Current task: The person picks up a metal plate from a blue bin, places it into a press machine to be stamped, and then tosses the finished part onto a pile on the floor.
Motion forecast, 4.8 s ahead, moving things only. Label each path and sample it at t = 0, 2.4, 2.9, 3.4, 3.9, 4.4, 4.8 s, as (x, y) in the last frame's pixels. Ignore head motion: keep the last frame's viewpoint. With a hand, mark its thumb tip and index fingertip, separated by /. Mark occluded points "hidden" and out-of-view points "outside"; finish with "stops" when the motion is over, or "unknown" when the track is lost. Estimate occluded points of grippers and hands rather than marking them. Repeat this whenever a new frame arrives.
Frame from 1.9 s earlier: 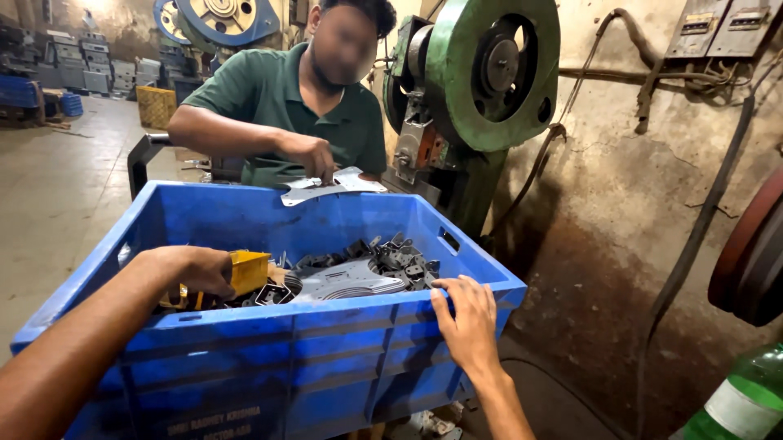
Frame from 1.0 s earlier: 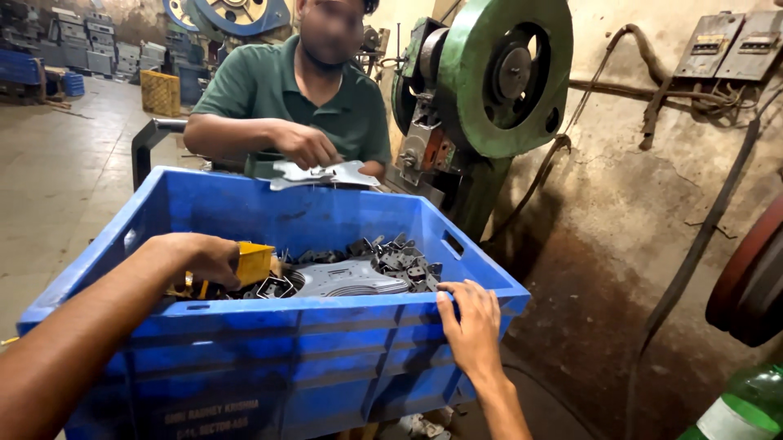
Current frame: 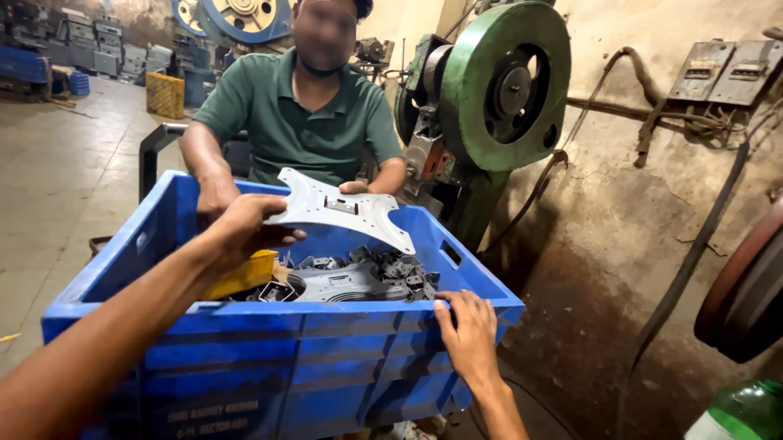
gray X-shaped metal plate: (340, 208) outside outside outside outside outside outside
left hand: (280, 205)/(296, 217) outside outside outside outside stops

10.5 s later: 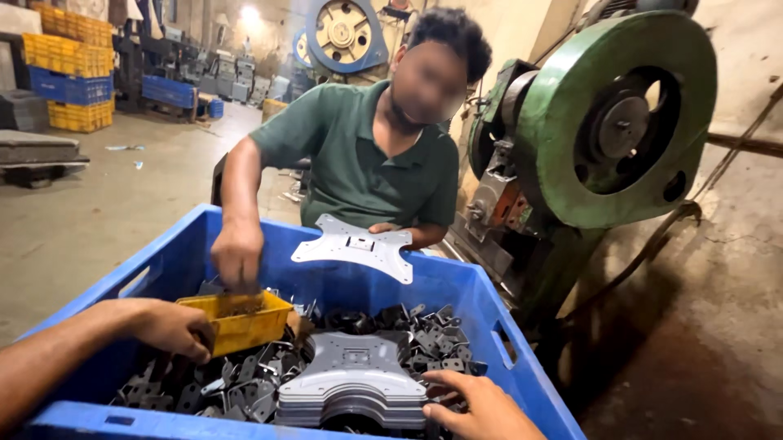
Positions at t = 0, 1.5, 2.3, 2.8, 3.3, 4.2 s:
gray X-shaped metal plate: (358, 246) (358, 246) (420, 283) (451, 276) outside outside
left hand: (203, 361)/(200, 363) (195, 370)/(199, 366) (219, 384)/(226, 382) (240, 370)/(244, 368) unknown
right hand: (427, 411)/(423, 374) (426, 416)/(422, 380) (502, 318)/(483, 318) (540, 337)/(521, 327) outside unknown

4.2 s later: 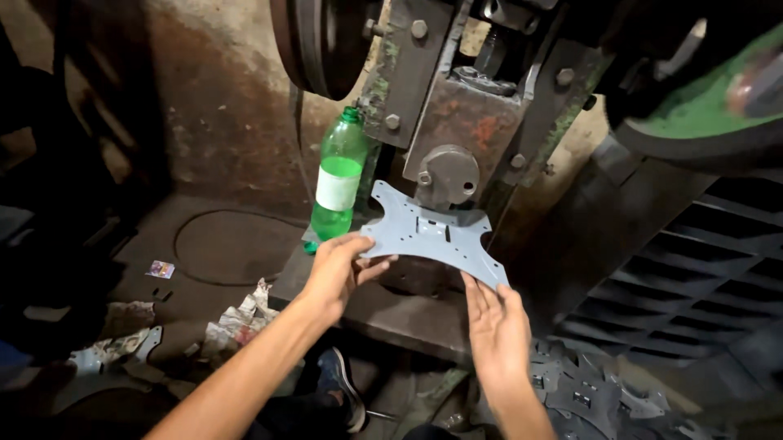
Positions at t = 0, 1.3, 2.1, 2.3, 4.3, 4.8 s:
gray X-shaped metal plate: (432, 231) (409, 210) (415, 218) (415, 220) hidden hidden
left hand: (369, 241)/(379, 239) (369, 203)/(377, 204) (370, 217)/(379, 221) (369, 223)/(377, 226) unknown
right hand: (501, 286)/(484, 269) (489, 245)/(477, 239) (487, 256)/(472, 247) (485, 262)/(471, 252) outside outside/(464, 417)

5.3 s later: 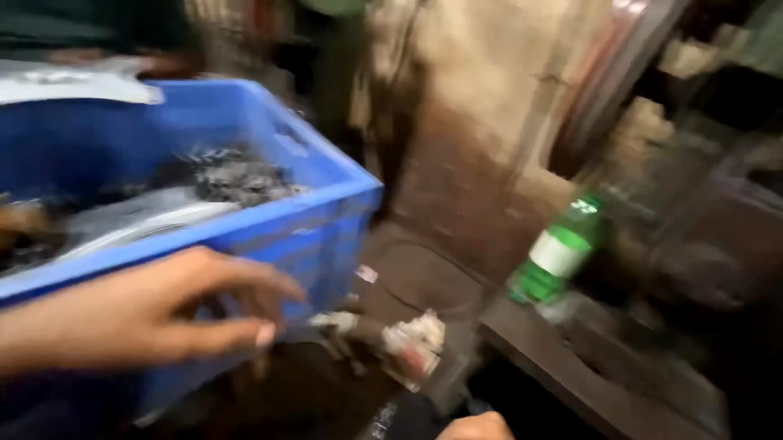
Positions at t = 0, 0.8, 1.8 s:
left hand: (252, 347)/(282, 313) outside outside

